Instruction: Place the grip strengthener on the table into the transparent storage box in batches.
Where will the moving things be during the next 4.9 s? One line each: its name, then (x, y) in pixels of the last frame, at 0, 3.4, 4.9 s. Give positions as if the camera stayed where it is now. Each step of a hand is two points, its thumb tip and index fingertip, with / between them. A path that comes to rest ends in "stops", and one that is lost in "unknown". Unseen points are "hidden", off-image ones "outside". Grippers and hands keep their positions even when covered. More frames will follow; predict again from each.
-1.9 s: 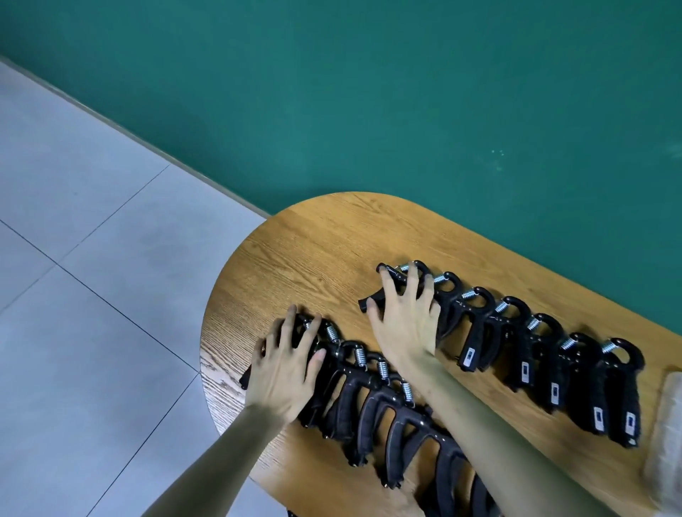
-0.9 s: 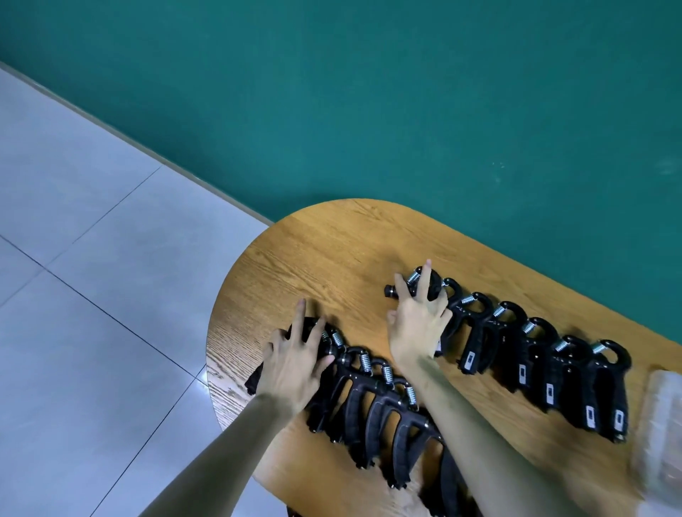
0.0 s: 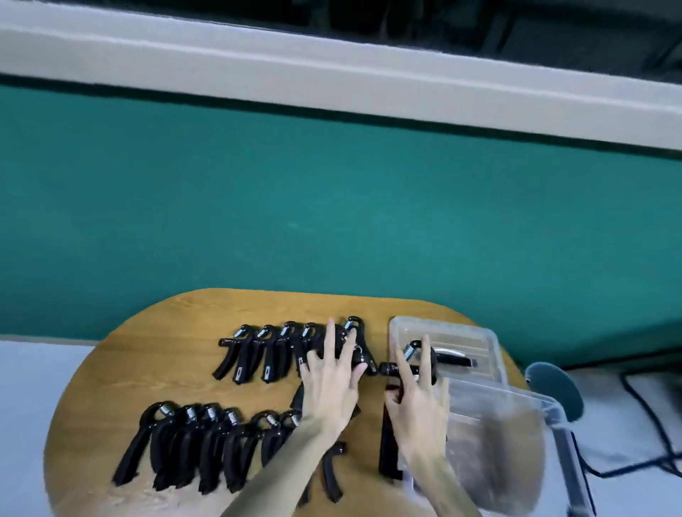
black grip strengthener: (330, 378) (439, 443) hidden
black grip strengthener with counter: (413, 379) (480, 451) (480, 451)
black grip strengthener with counter: (238, 350) (238, 350) (222, 360)
left hand: (361, 362)/(350, 330) (303, 397)/(285, 359) (168, 433)/(153, 406)
right hand: (397, 404)/(399, 348) (342, 392)/(347, 357) (206, 379)/(204, 350)

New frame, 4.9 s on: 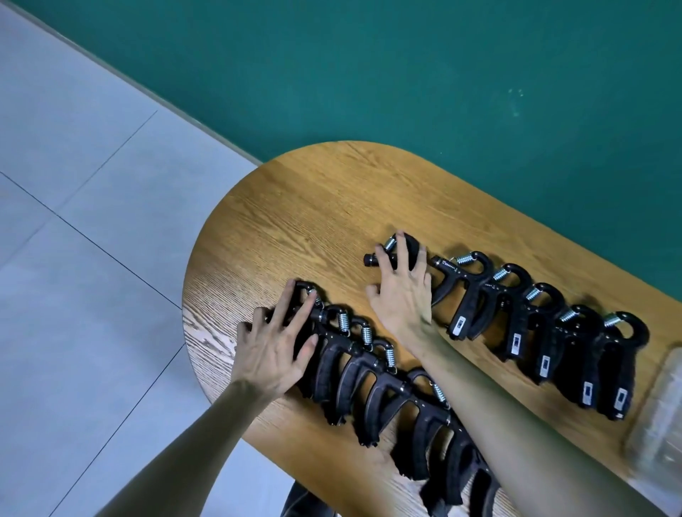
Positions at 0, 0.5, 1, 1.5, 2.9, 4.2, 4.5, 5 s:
black grip strengthener: (286, 325) (280, 328) (393, 385) outside outside outside stops
black grip strengthener with counter: (400, 271) (401, 280) (587, 420) outside outside outside stops
left hand: (315, 335)/(307, 289) (304, 332)/(299, 281) (429, 375)/(432, 299) outside outside outside (484, 446)/(463, 361) (358, 365)/(342, 314)
right hand: (371, 284)/(381, 243) (387, 297)/(385, 255) (513, 422)/(533, 347) outside outside outside (596, 462)/(602, 405) (428, 311)/(458, 276)

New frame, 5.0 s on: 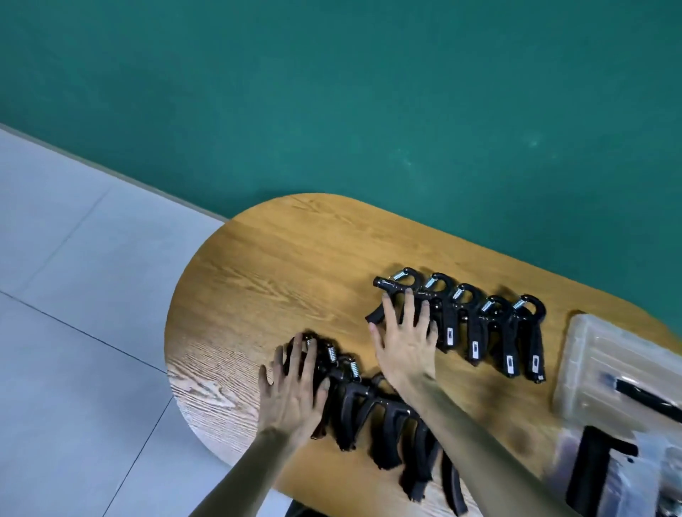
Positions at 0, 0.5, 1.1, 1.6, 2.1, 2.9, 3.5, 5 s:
black grip strengthener: (296, 373) (293, 369) (293, 358) (386, 344) (629, 454) outside (609, 499) (621, 501)
black grip strengthener with counter: (397, 295) (401, 294) (406, 307) (510, 354) outside outside outside outside
left hand: (325, 378)/(306, 339) (314, 372)/(301, 330) (292, 378)/(293, 316) (402, 361)/(410, 291) (670, 470)/outside outside outside/(643, 466) (543, 469)/(526, 400)
right hand: (373, 323)/(392, 290) (376, 310)/(386, 274) (386, 328)/(396, 280) (483, 391)/(504, 318) outside outside outside (594, 468)/(600, 411)

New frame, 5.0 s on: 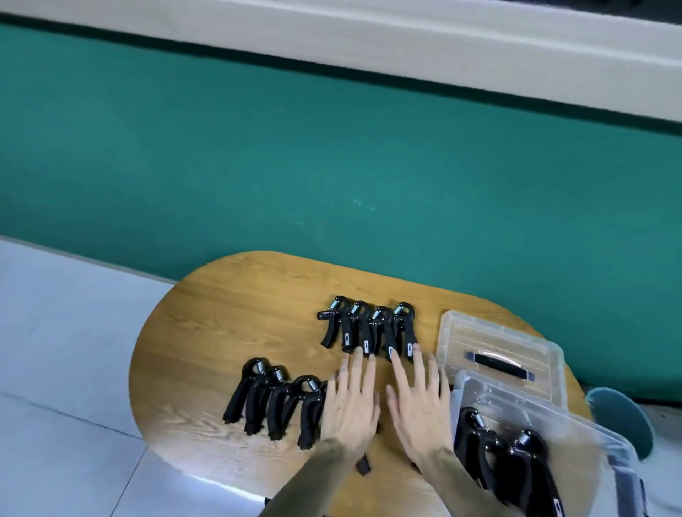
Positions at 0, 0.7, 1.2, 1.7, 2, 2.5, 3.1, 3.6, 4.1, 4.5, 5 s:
black grip strengthener: (246, 389) (246, 389) (246, 389) (245, 384) (239, 376) (288, 375) (451, 409) (510, 446) (486, 440) (483, 439) (477, 445)
black grip strengthener with counter: (337, 321) (337, 321) (337, 321) (335, 317) (332, 319) (364, 372) (524, 430) (576, 471) (537, 462) (535, 463) (531, 466)
left hand: (375, 399)/(364, 358) (278, 380)/(261, 352) (266, 391)/(256, 364) (257, 391)/(250, 352) (254, 383)/(244, 343) (305, 386)/(295, 338) (457, 423)/(463, 369) (512, 460)/(521, 409) (489, 451)/(489, 407) (480, 453)/(487, 407) (513, 451)/(501, 410)
right hand: (395, 387)/(401, 354) (301, 360)/(311, 334) (309, 330)/(316, 300) (329, 332)/(325, 303) (328, 335)/(321, 299) (347, 403)/(358, 340) (495, 460)/(518, 397) (558, 493)/(575, 434) (525, 479)/(543, 436) (524, 474)/(540, 432) (542, 464)/(549, 430)

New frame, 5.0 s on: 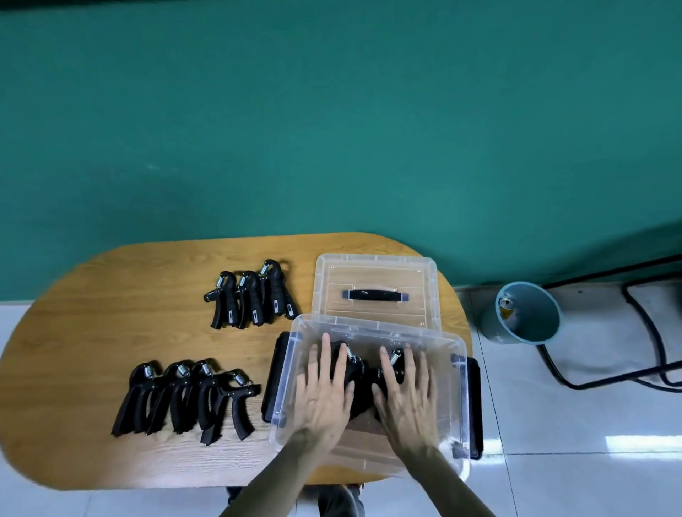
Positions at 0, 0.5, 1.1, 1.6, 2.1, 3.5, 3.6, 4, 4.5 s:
black grip strengthener: (136, 397) (136, 397) (136, 397) (136, 397) (136, 397) (123, 344) (150, 345) (300, 377) (336, 379)
black grip strengthener with counter: (224, 297) (224, 297) (224, 297) (224, 297) (224, 297) (213, 332) (242, 337) (385, 386) (409, 386)
left hand: (351, 381)/(339, 344) (247, 376)/(239, 329) (15, 402)/(60, 376) (103, 380)/(112, 367) (154, 388)/(139, 363) (146, 344)/(132, 297) (173, 344)/(163, 297) (319, 378)/(315, 330) (347, 378)/(345, 340)
right hand: (378, 385)/(388, 350) (301, 378)/(316, 333) (96, 383)/(140, 343) (147, 338)/(170, 309) (201, 311)/(208, 281) (204, 361)/(198, 300) (232, 366)/(230, 305) (368, 413)/(378, 353) (396, 408)/(404, 362)

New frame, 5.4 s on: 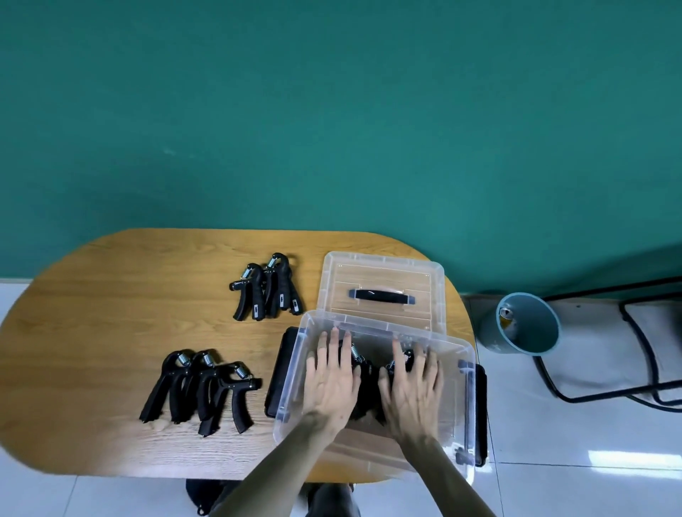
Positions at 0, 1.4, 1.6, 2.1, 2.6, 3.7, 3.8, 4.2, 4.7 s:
black grip strengthener: (168, 384) (168, 384) (168, 384) (164, 384) (134, 368) (295, 376) (316, 381) (344, 380) (346, 374)
black grip strengthener with counter: (250, 290) (250, 290) (250, 290) (245, 287) (219, 302) (376, 386) (395, 392) (411, 389) (409, 383)
left hand: (355, 364)/(341, 332) (185, 371)/(170, 341) (186, 379)/(173, 349) (182, 381)/(171, 346) (153, 366)/(134, 330) (312, 381)/(312, 335) (334, 386)/(334, 338) (357, 385)/(357, 345) (360, 379)/(357, 341)
right hand: (387, 373)/(400, 342) (211, 325)/(222, 304) (219, 306)/(232, 281) (247, 303)/(237, 274) (218, 321)/(213, 286) (357, 407)/(366, 356) (378, 412)/(385, 362) (399, 407)/(403, 363) (394, 395)/(401, 359)

